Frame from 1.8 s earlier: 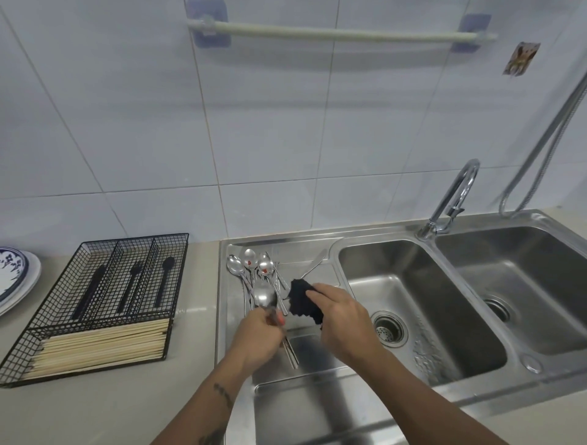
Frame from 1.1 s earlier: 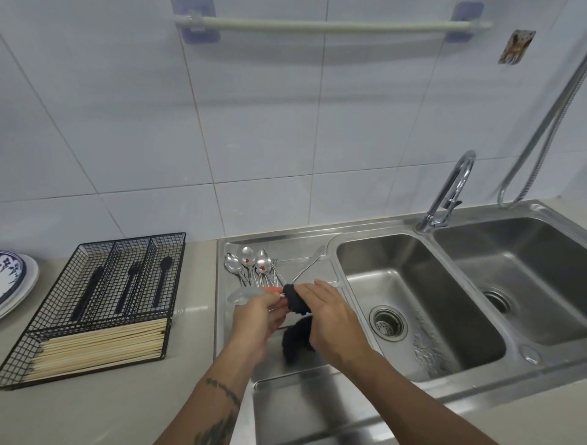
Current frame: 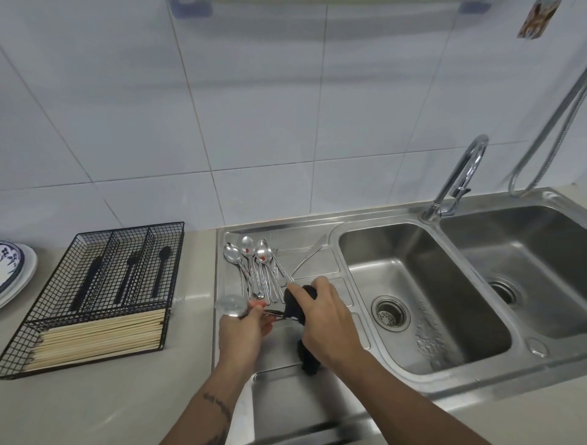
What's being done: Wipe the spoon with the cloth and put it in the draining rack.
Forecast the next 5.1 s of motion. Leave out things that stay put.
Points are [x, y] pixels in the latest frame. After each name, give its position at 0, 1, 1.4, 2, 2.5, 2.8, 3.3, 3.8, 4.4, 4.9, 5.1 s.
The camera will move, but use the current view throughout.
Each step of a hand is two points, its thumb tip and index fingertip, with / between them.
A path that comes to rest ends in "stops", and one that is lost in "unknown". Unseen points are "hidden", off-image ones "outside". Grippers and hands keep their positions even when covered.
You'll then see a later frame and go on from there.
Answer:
black cloth: [300, 312] [289, 299] [305, 292] [281, 289] [284, 293] [294, 300] [259, 297] [252, 288] [283, 310] [298, 315] [296, 314]
metal spoon: [261, 310] [264, 298] [256, 299] [259, 294] [252, 300] [241, 301] [234, 310] [177, 268] [167, 260] [168, 266] [168, 266]
left hand: [261, 308]/[266, 304] [271, 298]/[266, 292] [269, 297]/[263, 297] [261, 293]/[266, 294] [247, 298]/[252, 297] [232, 300]/[236, 301] [223, 300]/[236, 299] [170, 288]/[170, 273] [168, 272]/[173, 261] [269, 274]/[269, 278] [280, 272]/[271, 272]
right hand: [306, 322]/[291, 284] [293, 319]/[286, 287] [314, 293]/[308, 275] [298, 321]/[278, 287] [302, 328]/[279, 293] [309, 325]/[287, 294] [280, 306]/[259, 278] [272, 293]/[248, 270] [298, 289]/[277, 271] [314, 297]/[303, 278] [303, 315]/[300, 281]

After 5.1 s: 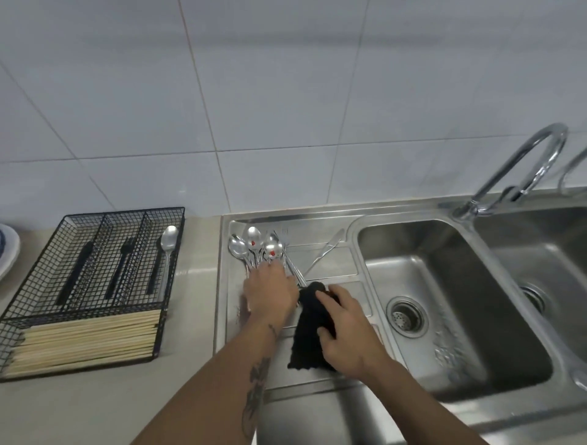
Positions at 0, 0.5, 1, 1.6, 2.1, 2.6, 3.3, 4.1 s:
black cloth: [311, 328] [317, 326] [332, 322] [309, 317] [341, 334] [338, 345] [320, 341] [348, 321]
metal spoon: [274, 260] [287, 268] [286, 281] [293, 317] [316, 339] [317, 341] [307, 342] [293, 327]
left hand: [293, 273]/[283, 272] [289, 285]/[276, 268] [280, 291]/[275, 279] [290, 322]/[296, 316] [310, 343]/[318, 340] [300, 347]/[313, 337] [301, 346]/[304, 360] [300, 335]/[301, 330]
right hand: [319, 329]/[317, 288] [332, 365]/[317, 331] [353, 333]/[335, 307] [324, 355]/[312, 311] [363, 382]/[347, 335] [355, 372]/[347, 328] [342, 385]/[325, 338] [368, 342]/[348, 301]

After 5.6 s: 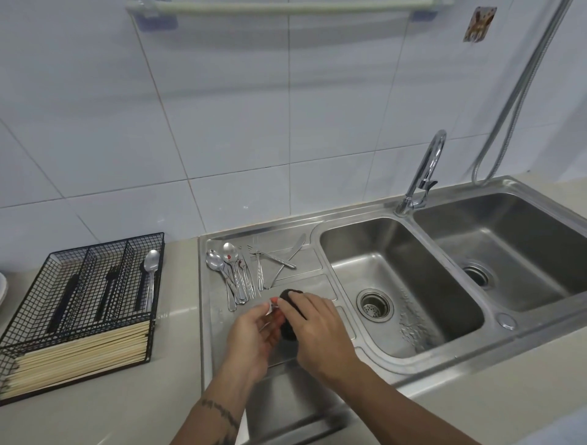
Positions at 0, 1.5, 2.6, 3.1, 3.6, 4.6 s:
black cloth: [289, 312] [279, 302] [280, 303] [269, 288] [278, 304] [278, 304]
metal spoon: [273, 308] [263, 310] [258, 308] [197, 305] [133, 280] [139, 285]
left hand: [270, 308]/[281, 302] [261, 308]/[263, 298] [251, 311]/[251, 298] [182, 295]/[183, 294] [136, 280]/[134, 272] [233, 274]/[218, 269]
right hand: [297, 334]/[280, 303] [296, 326]/[277, 301] [296, 315]/[278, 297] [287, 302]/[268, 280] [282, 329]/[272, 311] [283, 319]/[274, 298]

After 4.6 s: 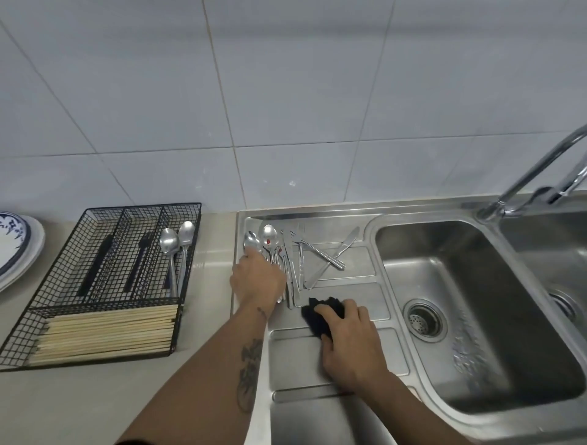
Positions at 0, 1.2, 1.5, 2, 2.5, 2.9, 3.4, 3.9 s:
black cloth: [320, 315] [322, 305] [326, 322] [363, 327] [343, 367] [344, 363] [357, 351] [360, 353]
metal spoon: [257, 256] [275, 302] [300, 341] [331, 351] [340, 350] [346, 353] [337, 356] [334, 363]
left hand: [272, 266]/[255, 257] [276, 304]/[274, 287] [303, 342]/[303, 310] [330, 353]/[336, 316] [331, 370]/[338, 314] [329, 376]/[340, 317] [324, 365]/[342, 328] [326, 366]/[342, 314]
right hand: [325, 335]/[317, 305] [325, 325]/[317, 290] [337, 347]/[324, 316] [385, 363]/[368, 324] [360, 400]/[327, 360] [361, 401]/[333, 359] [382, 401]/[355, 355] [387, 390]/[356, 344]

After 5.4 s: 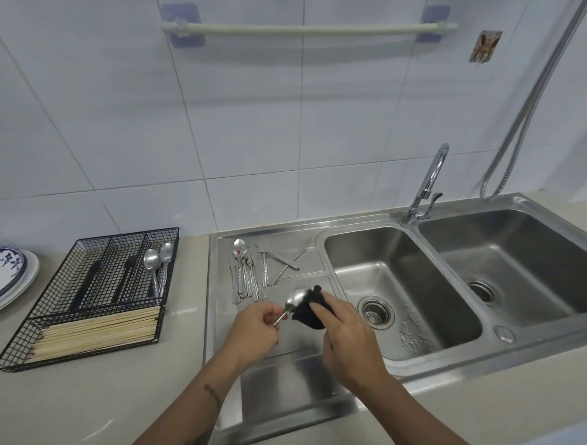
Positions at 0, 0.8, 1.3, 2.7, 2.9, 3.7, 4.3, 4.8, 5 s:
black cloth: [313, 308] [300, 306] [308, 303] [324, 306] [322, 305] [308, 300] [293, 300] [294, 296] [275, 286]
metal spoon: [283, 314] [286, 322] [292, 319] [292, 311] [289, 311] [283, 305] [268, 298] [246, 305] [228, 305]
left hand: [267, 333]/[289, 320] [276, 323]/[286, 328] [285, 325]/[290, 328] [291, 311]/[295, 307] [289, 312]/[291, 309] [282, 303]/[291, 303] [265, 294]/[274, 297] [237, 300]/[243, 303] [221, 294]/[230, 297]
right hand: [329, 336]/[313, 306] [320, 349]/[302, 305] [333, 340]/[311, 303] [343, 330]/[328, 296] [338, 335]/[324, 300] [322, 335]/[306, 299] [309, 348]/[288, 305] [312, 342]/[292, 301] [297, 328]/[275, 288]

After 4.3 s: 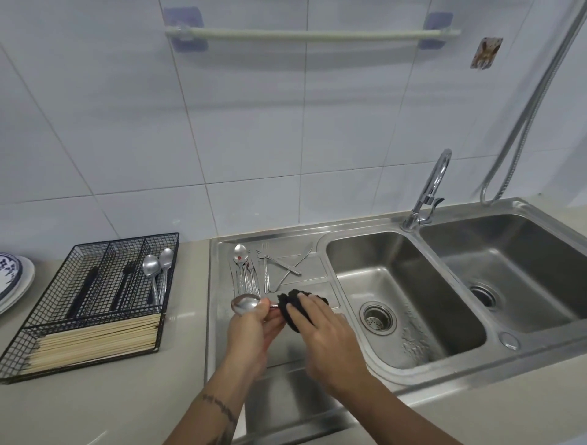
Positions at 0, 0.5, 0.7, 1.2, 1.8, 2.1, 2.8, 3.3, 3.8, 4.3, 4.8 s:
black cloth: [296, 308] [297, 303] [278, 293] [245, 285] [251, 277] [271, 274] [283, 283] [281, 281] [281, 282] [257, 268] [261, 285]
metal spoon: [271, 306] [248, 313] [230, 314] [205, 310] [157, 280] [163, 274] stops
metal spoon: [241, 270] [241, 270] [241, 270] [241, 270] [241, 270] [241, 270] [241, 270] [240, 268] [241, 268] [238, 284] [240, 293]
left hand: [268, 302]/[277, 305] [239, 308]/[246, 311] [222, 302]/[231, 305] [203, 314]/[215, 299] [152, 280]/[156, 273] [186, 271]/[192, 263] [240, 285]/[236, 276] [240, 285]/[235, 276] [235, 284]/[234, 280] [221, 283]/[230, 288] [242, 287]/[240, 284]
right hand: [313, 357]/[291, 313] [316, 350]/[295, 309] [301, 336]/[277, 296] [265, 317]/[243, 283] [271, 305]/[250, 274] [287, 296]/[270, 265] [297, 302]/[283, 273] [295, 299]/[281, 270] [296, 299]/[280, 271] [275, 294]/[256, 262] [279, 322]/[258, 294]

